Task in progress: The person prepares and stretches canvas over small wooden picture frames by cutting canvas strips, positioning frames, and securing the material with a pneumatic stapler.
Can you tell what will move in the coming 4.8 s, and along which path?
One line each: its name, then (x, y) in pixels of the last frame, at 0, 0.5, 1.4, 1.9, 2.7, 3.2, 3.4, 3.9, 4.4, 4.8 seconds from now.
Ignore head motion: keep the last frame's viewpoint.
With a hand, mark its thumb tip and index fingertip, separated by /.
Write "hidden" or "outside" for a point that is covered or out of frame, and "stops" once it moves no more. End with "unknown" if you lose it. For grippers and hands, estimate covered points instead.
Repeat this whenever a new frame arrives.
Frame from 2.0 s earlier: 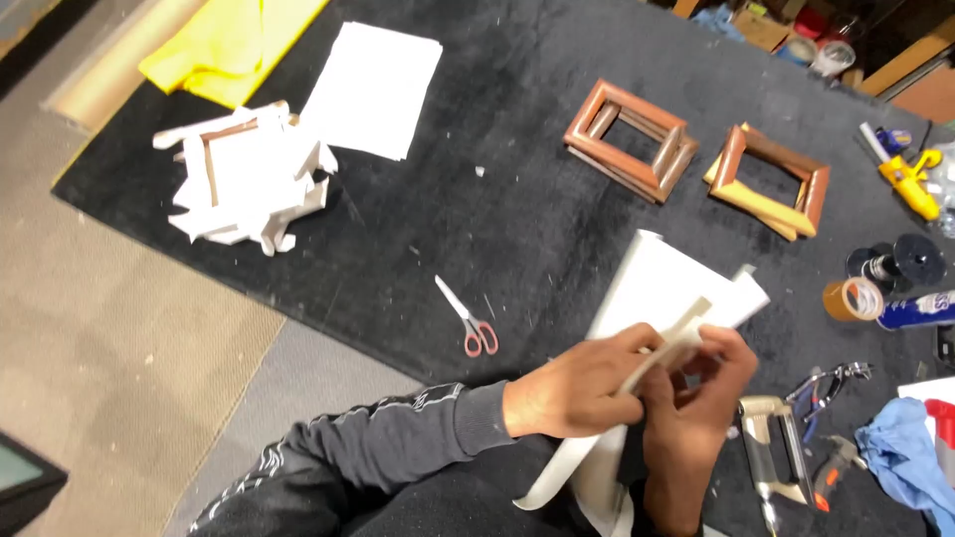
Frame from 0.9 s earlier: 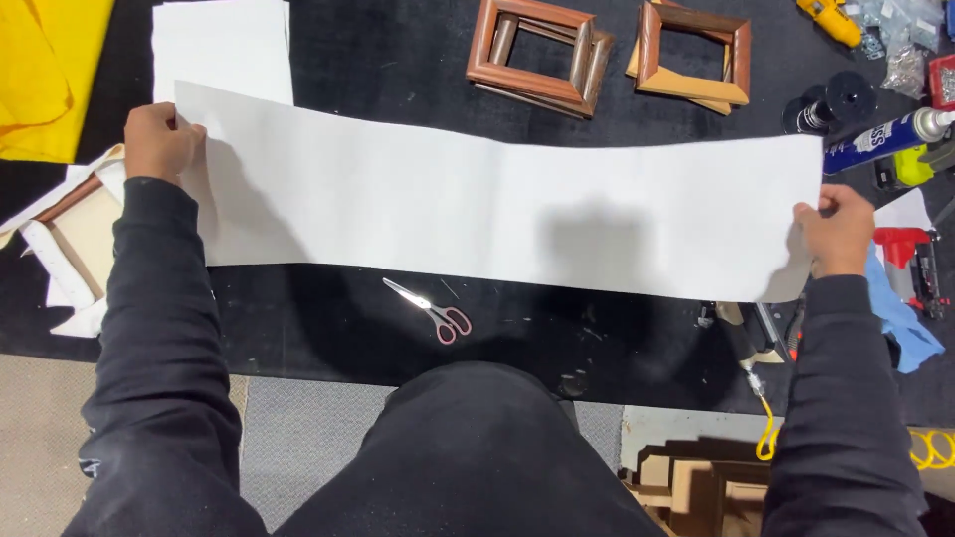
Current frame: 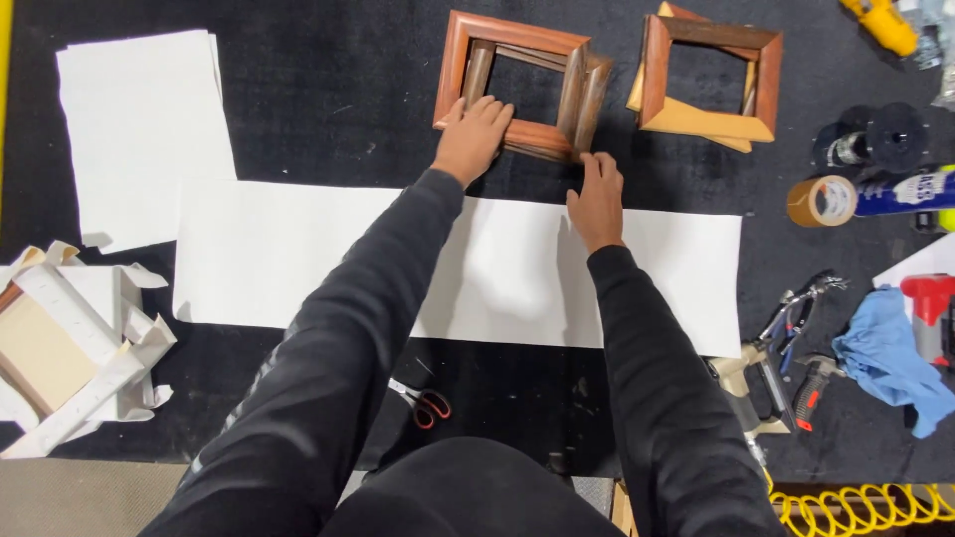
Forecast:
reddish wooden frame: (512, 85) (388, 176) (270, 254) (267, 255) (273, 250) (268, 253) stops
brown wooden frame: (533, 100) (533, 100) (533, 100) (533, 100) (506, 125) (459, 250) (457, 256) stops
dark brown wooden frame: (540, 97) (534, 84) (658, 284) (651, 280) stops
scissors with red and black handles: (413, 398) (413, 398) (413, 398) (413, 398) (413, 398) (413, 398) (413, 398) (413, 398) (471, 427) (549, 407)
left hand: (493, 150)/(510, 107) (372, 240)/(378, 235) (267, 310)/(275, 279) (274, 312)/(273, 284) (280, 310)/(279, 281) (277, 310)/(276, 283) (278, 308)/(276, 282) (384, 400)/(397, 375) (463, 428)/(458, 415) (524, 344)/(527, 349)
right hand: (572, 192)/(583, 155) (534, 156)/(532, 121) (662, 335)/(659, 312) (638, 327)/(646, 293) (511, 190)/(501, 165) (469, 308)/(454, 287) (469, 311)/(453, 289) (429, 403)/(418, 391) (468, 447)/(473, 424) (536, 423)/(528, 423)

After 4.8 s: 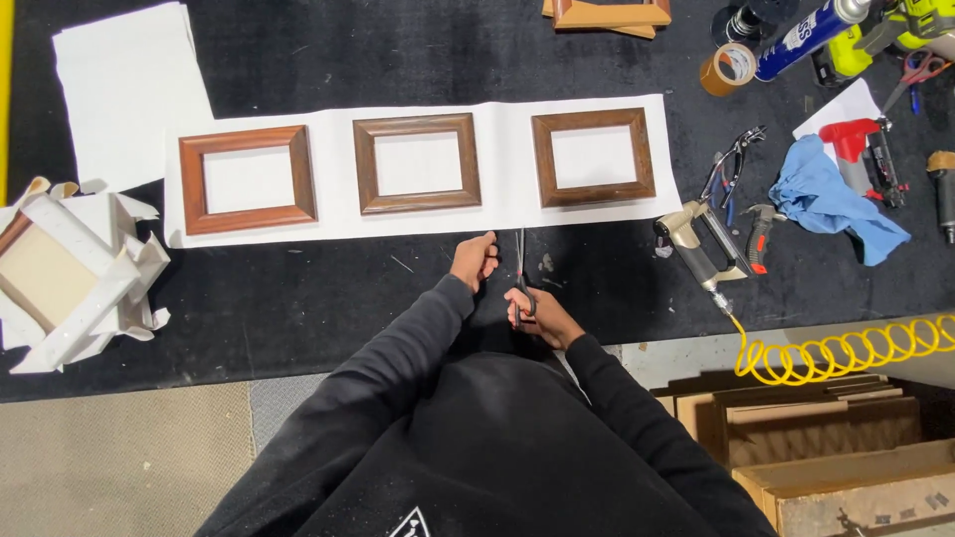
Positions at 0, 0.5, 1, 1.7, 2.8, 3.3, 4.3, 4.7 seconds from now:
scissors with red and black handles: (521, 279) (522, 279) (520, 253) (516, 246) (516, 242) (514, 241) (513, 224) (513, 215)
right hand: (510, 290)/(505, 299) (515, 287)/(510, 304) (509, 264)/(512, 280) (507, 257)/(507, 268) (508, 250)/(508, 270) (506, 250)/(506, 270) (501, 232)/(507, 252) (499, 224)/(508, 242)

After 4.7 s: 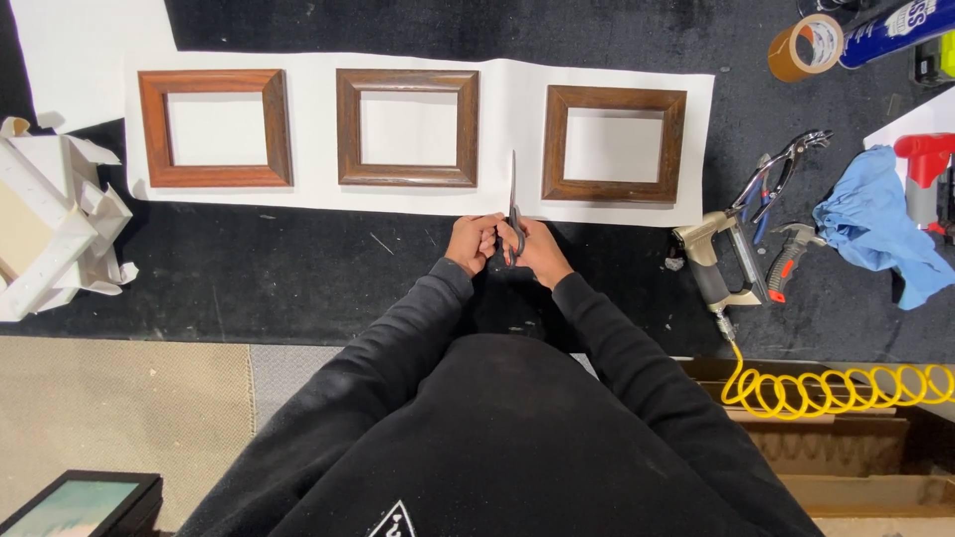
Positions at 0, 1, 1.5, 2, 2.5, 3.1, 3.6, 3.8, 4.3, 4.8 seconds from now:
white canvas strip: (413, 134) (413, 134) (413, 134) (413, 134) (404, 129) (316, 124) stops
scissors with red and black handles: (513, 207) (516, 175) (518, 149) (519, 118) (528, 69) (545, 106) (464, 280) (419, 276) (406, 310) (382, 288)
left hand: (501, 217)/(501, 221) (505, 216)/(502, 221) (507, 218)/(506, 221) (507, 219)/(507, 218) (505, 220)/(507, 218) (420, 205)/(415, 175) (385, 186)/(396, 164) (385, 189)/(394, 163) (365, 175)/(374, 151) (359, 187)/(347, 141)
right hand: (494, 221)/(503, 240) (498, 187)/(505, 201) (501, 159)/(507, 176) (498, 121)/(506, 141) (509, 78)/(515, 103) (522, 142)/(524, 165) (439, 300)/(445, 305) (393, 295)/(401, 301) (378, 315)/(384, 321) (361, 297)/(363, 303)

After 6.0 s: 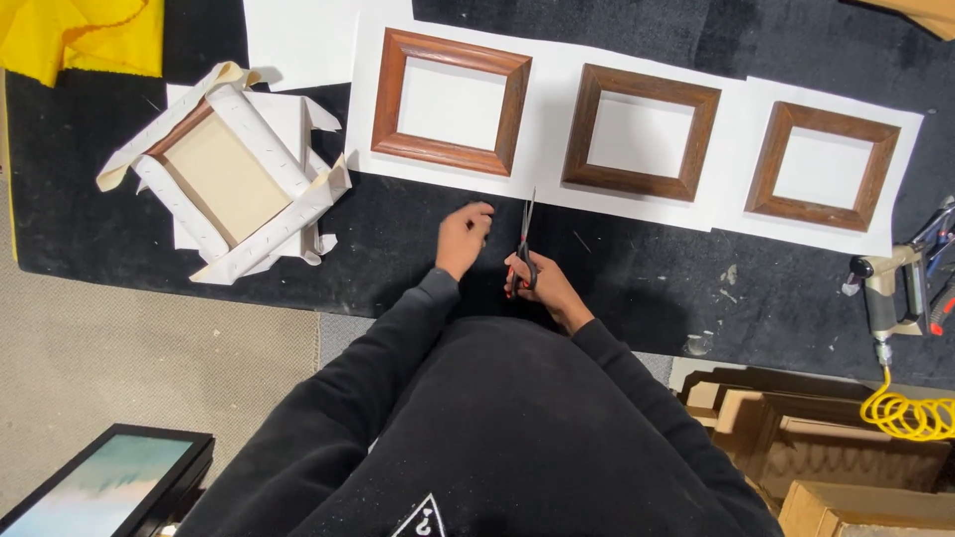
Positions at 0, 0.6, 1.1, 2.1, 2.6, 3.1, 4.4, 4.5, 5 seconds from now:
scissors with red and black handles: (524, 246) (530, 235) (533, 227) (536, 215) (537, 212) (541, 199) (549, 137) (551, 128) (559, 78)
left hand: (485, 217)/(492, 210) (526, 200)/(524, 207) (528, 201)/(522, 208) (532, 202)/(525, 208) (525, 199)/(520, 206) (527, 200)/(525, 208) stops
right hand: (506, 254)/(504, 263) (512, 246)/(511, 256) (517, 233)/(516, 248) (517, 222)/(519, 239) (519, 220)/(519, 236) (519, 203)/(520, 222) (524, 145)/(537, 169) (526, 135)/(539, 161) (535, 80)/(546, 108)

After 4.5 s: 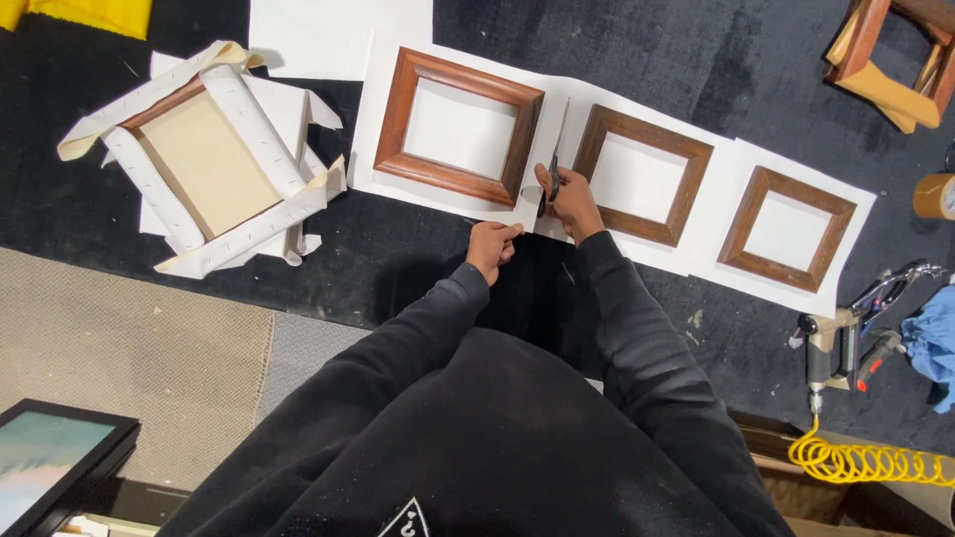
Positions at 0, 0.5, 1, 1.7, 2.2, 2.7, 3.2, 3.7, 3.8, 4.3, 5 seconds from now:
white canvas strip: (558, 155) (559, 158) (632, 182) (632, 182) (632, 182) (632, 182) (632, 182) (632, 182) (622, 181) (602, 163) (508, 177)
reddish wooden frame: (460, 125) (460, 125) (460, 125) (536, 137) (637, 171) (714, 120) (916, 33) stops
brown wooden frame: (640, 175) (640, 175) (640, 175) (640, 175) (636, 179) (712, 129) (914, 43) (922, 38) stops
dark brown wooden frame: (786, 228) (786, 228) (786, 228) (786, 228) (786, 228) (774, 225) (937, 235) outside outside (952, 43) (952, 43)
scissors with red and black handles: (555, 157) (569, 110) (618, 85) (550, 306) stops
left hand: (521, 228)/(519, 233) (522, 231)/(520, 235) (512, 242)/(509, 256) (526, 203)/(541, 178) (608, 223)/(629, 203) (680, 184)/(696, 168) (876, 88)/(894, 77) (836, 189)/(878, 153) (764, 235)/(777, 208) (653, 230)/(653, 228) (528, 251)/(533, 249)
right hand: (532, 162)/(541, 189) (548, 109)/(554, 137) (594, 134)/(609, 126) (574, 329)/(575, 308) (732, 368)/(735, 347) (767, 277)/(762, 253) (913, 298)/(914, 272) (931, 81)/(951, 88) (904, 82)/(926, 79) (832, 224)/(863, 193) (610, 210)/(602, 208)

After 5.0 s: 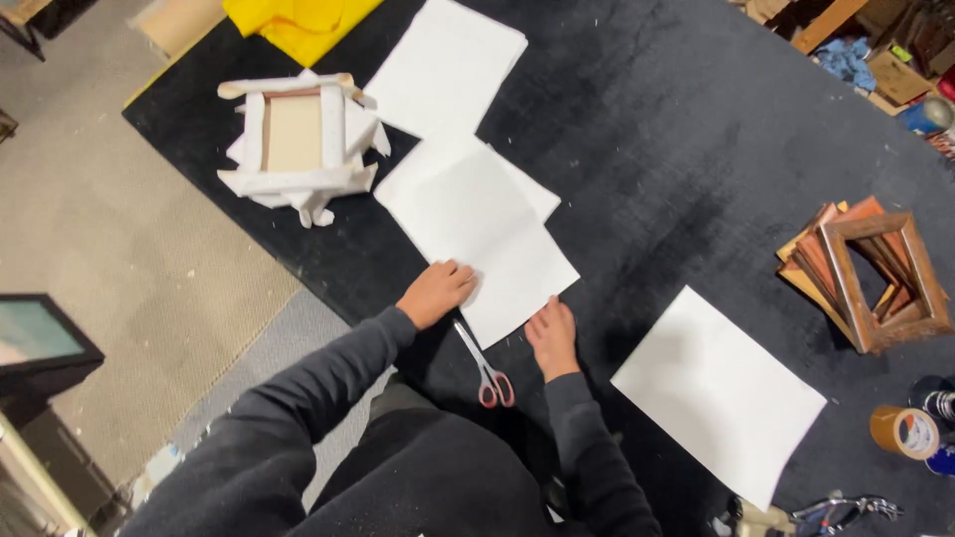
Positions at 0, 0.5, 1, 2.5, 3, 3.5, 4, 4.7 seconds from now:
white canvas strip: (489, 251) (481, 236) (488, 233) (464, 97) (515, 210) (498, 204) (505, 199) (547, 178)
cut white canvas piece: (440, 179) (445, 205) (462, 203) (452, 76) (504, 190) (490, 179) (495, 172) (534, 149)
stack of white canvas sheets: (448, 70) (448, 70) (448, 70) (469, 77) (507, 179) (495, 177) (502, 173) (545, 160)
left hand: (466, 285)/(470, 284) (430, 197)/(415, 160) (426, 181)/(418, 173) (439, 102)/(422, 96) (454, 162)/(442, 143) (443, 162)/(425, 139) (444, 156)/(427, 138) (475, 138)/(463, 105)
right hand: (552, 295)/(551, 299) (515, 247)/(543, 235) (533, 206)/(539, 202) (513, 304)/(524, 291) (556, 264)/(592, 261) (552, 193)/(577, 186) (551, 174)/(569, 167) (589, 181)/(635, 169)

